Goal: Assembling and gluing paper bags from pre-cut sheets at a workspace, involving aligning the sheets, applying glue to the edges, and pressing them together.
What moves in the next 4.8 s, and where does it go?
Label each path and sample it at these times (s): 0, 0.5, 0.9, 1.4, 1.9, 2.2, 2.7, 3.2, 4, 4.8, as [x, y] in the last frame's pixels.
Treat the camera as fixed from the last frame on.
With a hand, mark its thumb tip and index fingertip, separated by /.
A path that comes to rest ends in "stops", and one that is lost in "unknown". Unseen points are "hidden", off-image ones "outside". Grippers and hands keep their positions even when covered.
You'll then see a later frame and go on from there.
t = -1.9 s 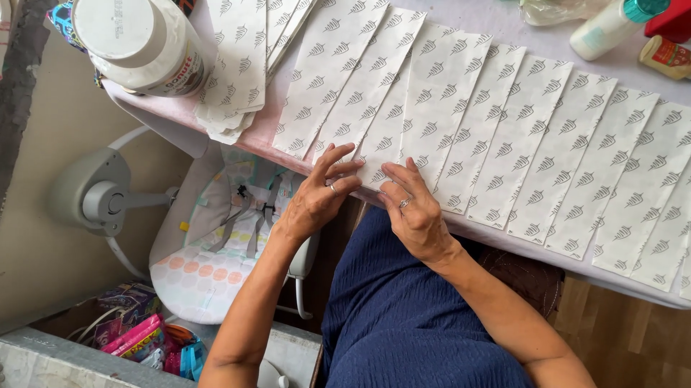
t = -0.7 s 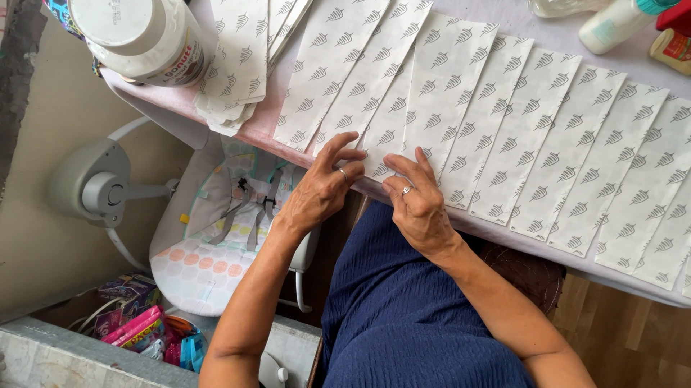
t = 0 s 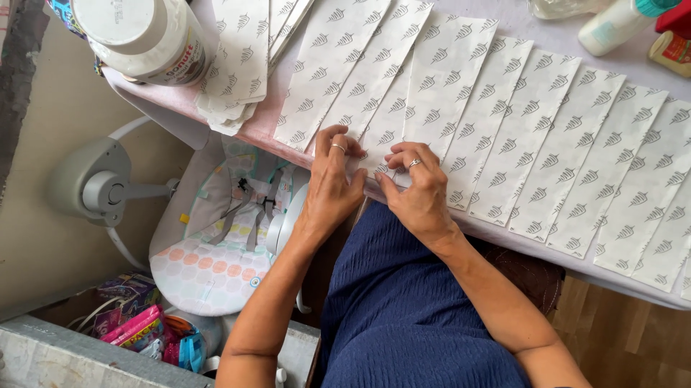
left hand: [363, 171]/[356, 153] [374, 166]/[362, 151] [364, 162]/[357, 150] [333, 162]/[332, 153] [313, 156]/[313, 149] [311, 155]/[314, 155] [319, 146]/[310, 150] [317, 145]/[307, 137] [294, 135]/[289, 126] [268, 135]/[266, 134]
right hand: [381, 171]/[394, 171] [385, 173]/[392, 167] [382, 169]/[392, 165] [377, 169]/[373, 157] [337, 165]/[340, 156] [337, 165]/[340, 162] [340, 153]/[346, 159] [338, 155]/[344, 147] [339, 153]/[336, 142] [291, 146]/[297, 144]

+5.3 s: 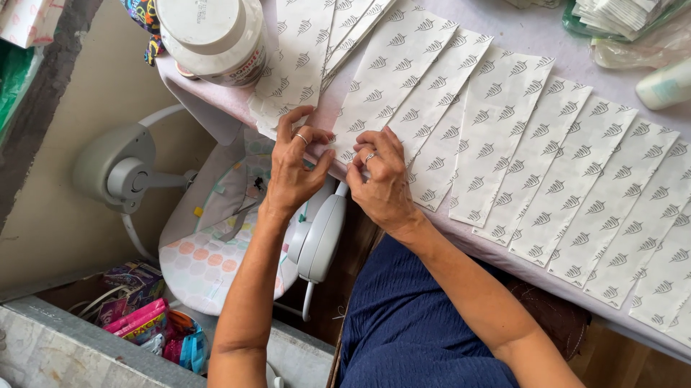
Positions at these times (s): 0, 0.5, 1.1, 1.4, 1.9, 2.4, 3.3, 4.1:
left hand: [331, 149]/[324, 145] [316, 147]/[326, 138] [321, 145]/[319, 134] [356, 166]/[355, 154] [549, 327]/[559, 304] [536, 312]/[533, 308] [536, 314]/[520, 300] [445, 102]/[432, 61]
right hand: [349, 160]/[357, 165] [349, 166]/[355, 160] [354, 169]/[360, 157] [413, 256]/[410, 232] [545, 324]/[553, 308] [548, 320]/[556, 326] [557, 321]/[561, 321] outside

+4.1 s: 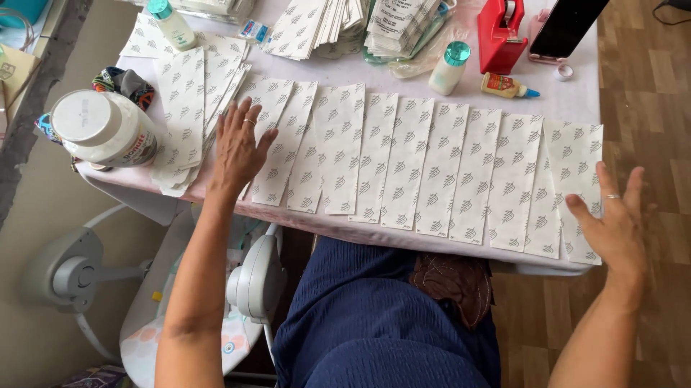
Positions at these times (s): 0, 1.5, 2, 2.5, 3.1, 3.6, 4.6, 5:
bunch of white printed paper bags: [408, 164] [400, 173] [401, 136] [376, 152] [390, 158] [407, 191] [405, 204] [398, 213]
left hand: [276, 131]/[260, 109] [408, 163]/[370, 142] [384, 150]/[366, 150] [365, 165]/[351, 153] [381, 178]/[359, 154] [361, 209]/[340, 169] [378, 210]/[355, 171] [380, 217]/[358, 174]
right hand: [569, 195]/[600, 167] [395, 189]/[442, 157] [413, 165]/[426, 114] [437, 164]/[436, 163] [445, 187]/[467, 173] [491, 195]/[501, 186] [512, 209]/[519, 205] [515, 219]/[530, 191]

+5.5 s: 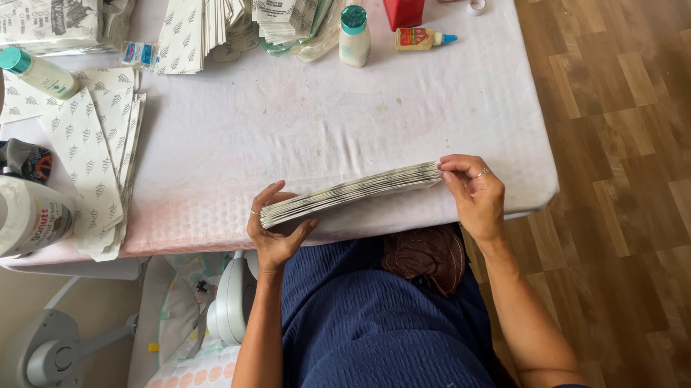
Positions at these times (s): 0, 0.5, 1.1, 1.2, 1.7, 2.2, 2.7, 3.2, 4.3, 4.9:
bunch of white printed paper bags: [352, 193] [353, 203] [352, 201] [352, 201] [349, 198] [354, 195] [359, 244] hidden [350, 309] [331, 333]
left hand: [317, 218]/[276, 183] [316, 220]/[284, 188] [312, 218]/[284, 188] [312, 219]/[285, 189] [310, 211]/[293, 196] [316, 213]/[288, 186] [294, 254]/[259, 195] [380, 360]/[365, 340] [356, 293]/[352, 273] [334, 297]/[344, 287]
right hand: [446, 173]/[443, 168] [450, 166]/[447, 169] [438, 161]/[435, 157] [438, 159]/[435, 157] [418, 200]/[425, 156] [421, 193]/[429, 156] [434, 237]/[451, 181] [394, 324]/[382, 300] [359, 285]/[363, 285] [351, 294]/[351, 292]

